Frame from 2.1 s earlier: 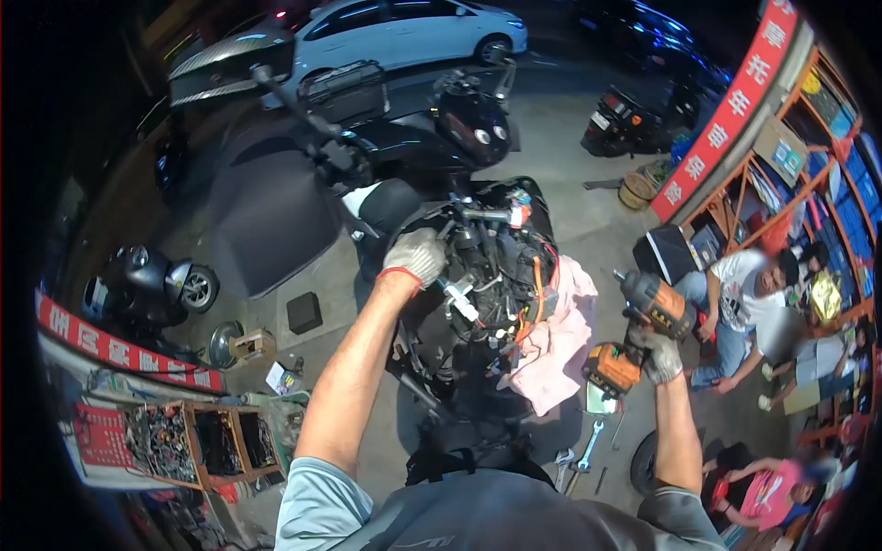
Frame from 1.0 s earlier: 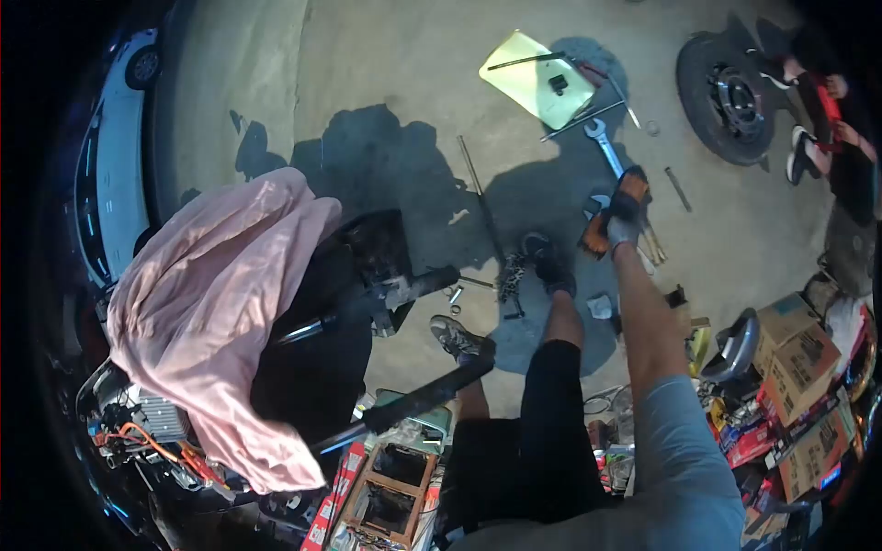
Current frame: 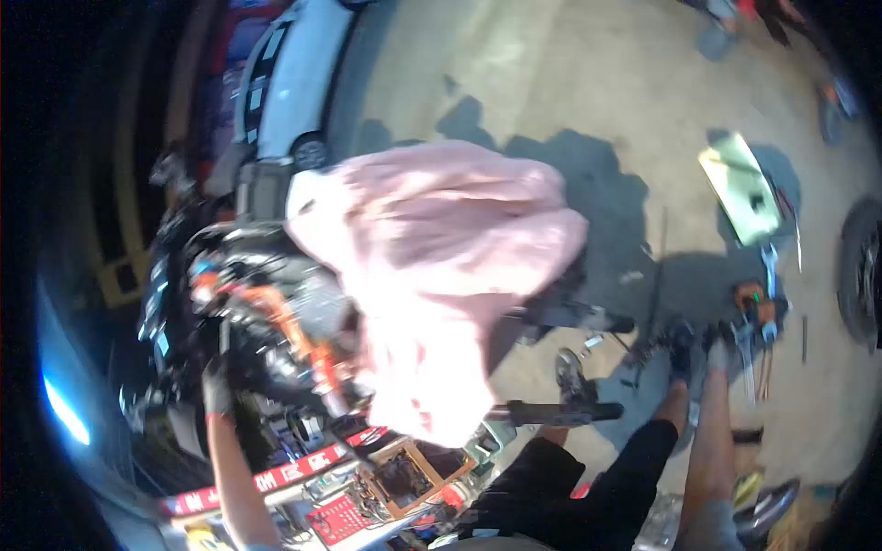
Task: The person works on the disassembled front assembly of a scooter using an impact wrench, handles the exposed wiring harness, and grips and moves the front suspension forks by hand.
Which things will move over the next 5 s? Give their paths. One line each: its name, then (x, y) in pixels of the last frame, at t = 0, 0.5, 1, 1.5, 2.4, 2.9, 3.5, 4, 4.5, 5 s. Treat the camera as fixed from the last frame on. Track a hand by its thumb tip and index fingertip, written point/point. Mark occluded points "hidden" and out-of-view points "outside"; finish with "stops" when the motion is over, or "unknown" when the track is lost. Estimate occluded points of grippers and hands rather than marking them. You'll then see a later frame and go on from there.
silver combination wrench: (225, 337) (217, 348) (212, 351) (214, 349) (228, 334) (226, 338) (221, 343) (214, 356) (226, 338) (212, 356)
left hand: (225, 357)/(230, 352) (221, 368)/(224, 358) (222, 371)/(225, 363) (222, 369)/(224, 359) (232, 356)/(240, 350) (234, 367)/(239, 356) (224, 359)/(231, 362) (219, 367)/(232, 363) (231, 353)/(245, 346) (221, 368)/(231, 370)
right hand: (723, 326)/(726, 321) (168, 362)/(165, 348) (191, 323)/(194, 316) (188, 340)/(195, 332) (705, 414)/(705, 422) (726, 382)/(725, 388) (692, 417)/(687, 413) (420, 463)/(428, 450) (417, 441)/(431, 438) (482, 437)/(505, 423)

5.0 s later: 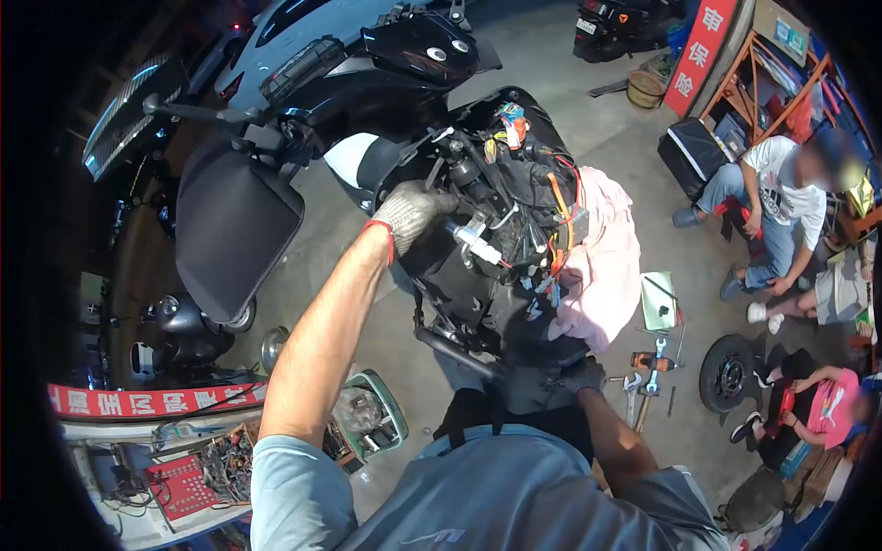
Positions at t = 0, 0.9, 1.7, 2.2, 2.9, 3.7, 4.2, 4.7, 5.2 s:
silver combination wrench: (433, 175) (435, 176) (435, 175) (434, 175) (419, 177) (245, 67) (230, 127) stops
black scooter handlebar with mirrors and hand muffs: (393, 76) (393, 76) (393, 76) (393, 76) (393, 76) (373, 71) (367, 92) (367, 89) (368, 80)
left hand: (456, 199)/(449, 209) (440, 201)/(430, 213) (441, 199)/(428, 215) (438, 192)/(425, 196) (420, 206)/(414, 196) (251, 106)/(249, 103) (242, 158)/(241, 159) (242, 153)/(238, 151) (248, 152)/(245, 146)
right hand: (563, 368)/(573, 362) (557, 363)/(566, 356) (558, 364)/(564, 356) (575, 378)/(576, 368) (456, 149)/(475, 141) (469, 149)/(482, 143) (466, 148)/(481, 143) (467, 146)/(480, 142) (641, 297)/(640, 294)

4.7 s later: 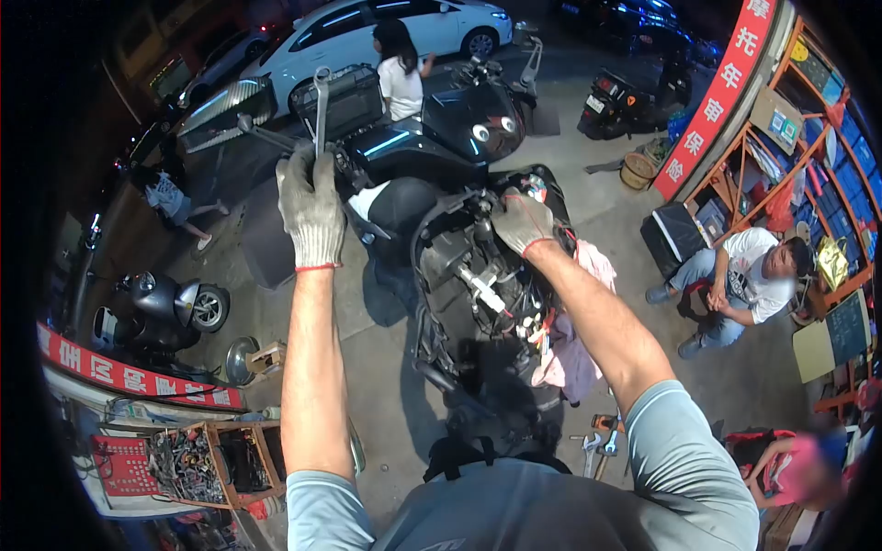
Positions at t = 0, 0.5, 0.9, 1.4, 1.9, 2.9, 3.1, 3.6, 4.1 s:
silver combination wrench: (321, 116) (318, 122) (469, 298) (578, 461) (497, 502) (566, 462) (557, 487) (544, 496) (551, 490)
pink cloth: (573, 344) (573, 344) (573, 344) (573, 344) (574, 322) (783, 483) (718, 538) outside outside
black scooter handlebar with mirrors and hand muffs: (434, 138) (434, 129) (462, 131) stops
left hand: (328, 157)/(318, 154) (330, 158)/(322, 152) (481, 338)/(475, 332) (573, 479)/(570, 475) (495, 520)/(496, 519) (555, 475)/(553, 476) (541, 496)/(539, 495) (535, 499)/(531, 500) (549, 499)/(544, 502)
right hand: (499, 208)/(508, 206) (618, 352)/(617, 350) (624, 419)/(621, 413) (580, 447)/(572, 453) (613, 321)/(608, 309) (798, 527)/(799, 521) outside outside outside

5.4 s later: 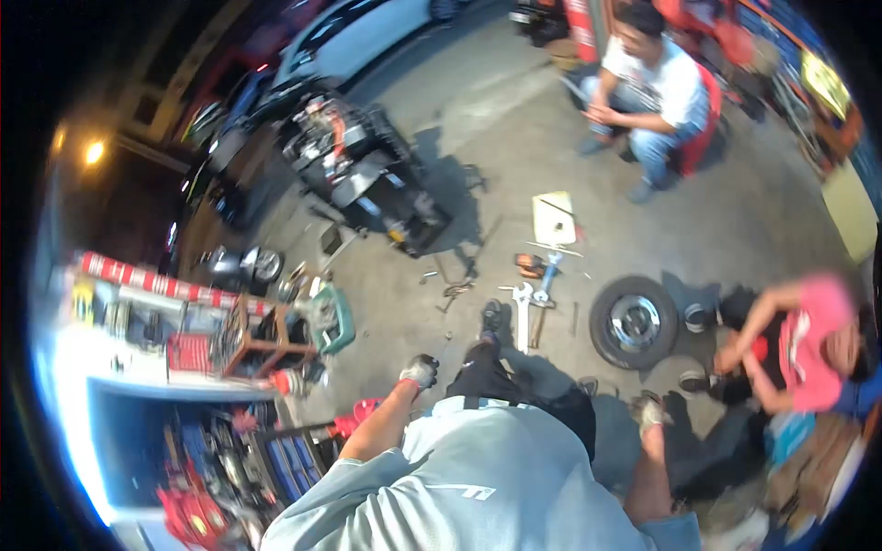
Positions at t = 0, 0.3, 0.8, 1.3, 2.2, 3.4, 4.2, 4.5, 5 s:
silver combination wrench: hidden hidden (402, 284) (428, 253) (462, 212) hidden (445, 223) stops
black scooter handlebar with mirrors and hand muffs: (269, 107) (269, 107) hidden hidden hidden (278, 121) stops
left hand: (436, 361)/(438, 366) (413, 395)/(415, 395) (399, 293)/(404, 298) (382, 269)/(389, 273) (415, 245)/(408, 242) (412, 243)/(405, 241) stops
right hand: (652, 396)/(647, 397) (560, 299)/(555, 299) (431, 282)/(431, 285) (432, 254)/(431, 255) (458, 220)/(456, 223) (441, 213)/(439, 216) (437, 221)/(439, 227) stops

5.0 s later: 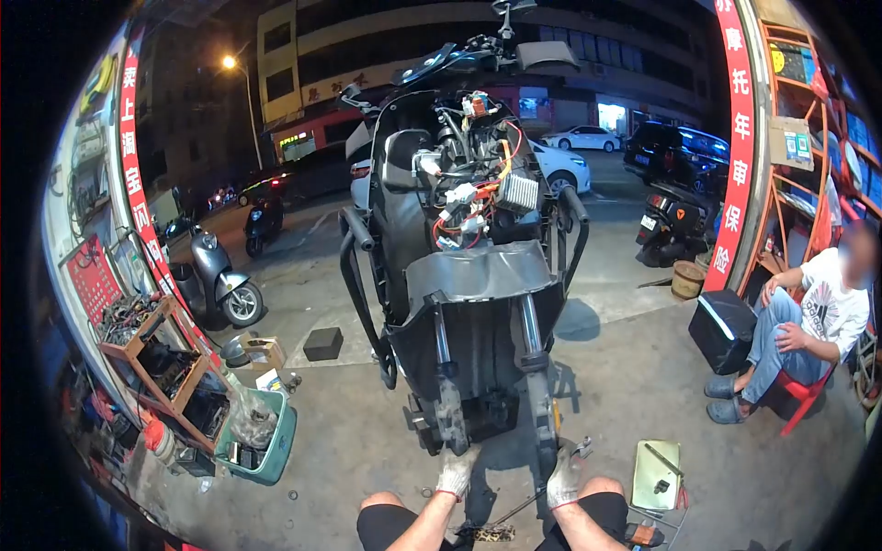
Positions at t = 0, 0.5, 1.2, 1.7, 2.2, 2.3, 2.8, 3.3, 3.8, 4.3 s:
silver combination wrench: (579, 452) (579, 432) (582, 441) (584, 447) (575, 458) (574, 457) (581, 451) (581, 440) hidden hidden
scooter front suspension fork: (493, 386) (507, 387) (513, 388) (501, 388) (491, 389) (492, 388) (496, 389) (508, 391) stops
left hand: (477, 446)/(469, 446) (503, 470)/(478, 461) (530, 478)/(502, 459) (483, 463)/(469, 455) (477, 451)/(471, 444) (477, 451)/(471, 445) (480, 460)/(466, 451) (503, 467)/(482, 453) (528, 469)/(501, 458) (522, 467)/(496, 456)
right hand: (565, 445)/(555, 454) (569, 431)/(561, 437) (560, 430)/(551, 434) (570, 449)/(562, 454) (560, 460)/(556, 472) (558, 461)/(553, 472) (568, 453)/(563, 461) (573, 439)/(563, 446) (557, 432)/(549, 437) (560, 435)/(552, 439)

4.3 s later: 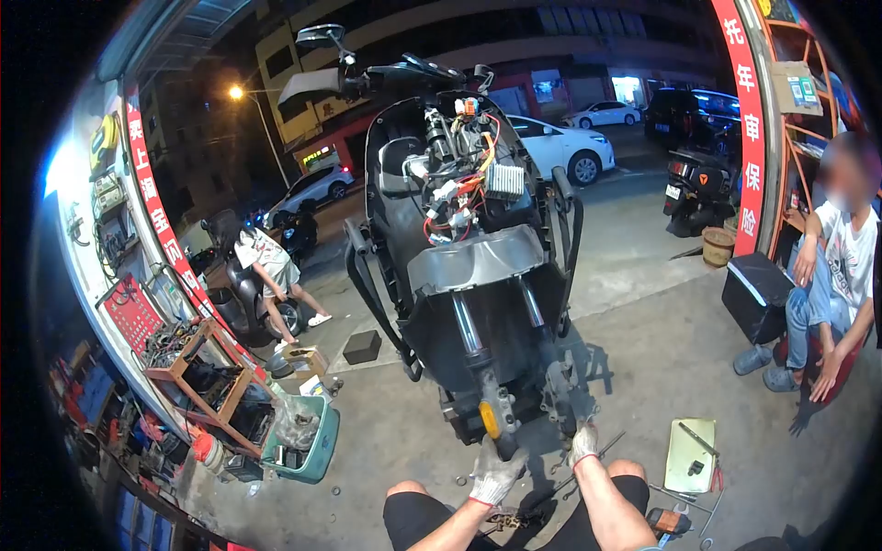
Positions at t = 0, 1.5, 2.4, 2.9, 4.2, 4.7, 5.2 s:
left hand: (526, 449)/(503, 439) (434, 224)/(426, 210) (422, 235)/(425, 227) (452, 232)/(458, 220) (433, 228)/(422, 200) (435, 226)/(424, 206) (435, 227)/(430, 225)

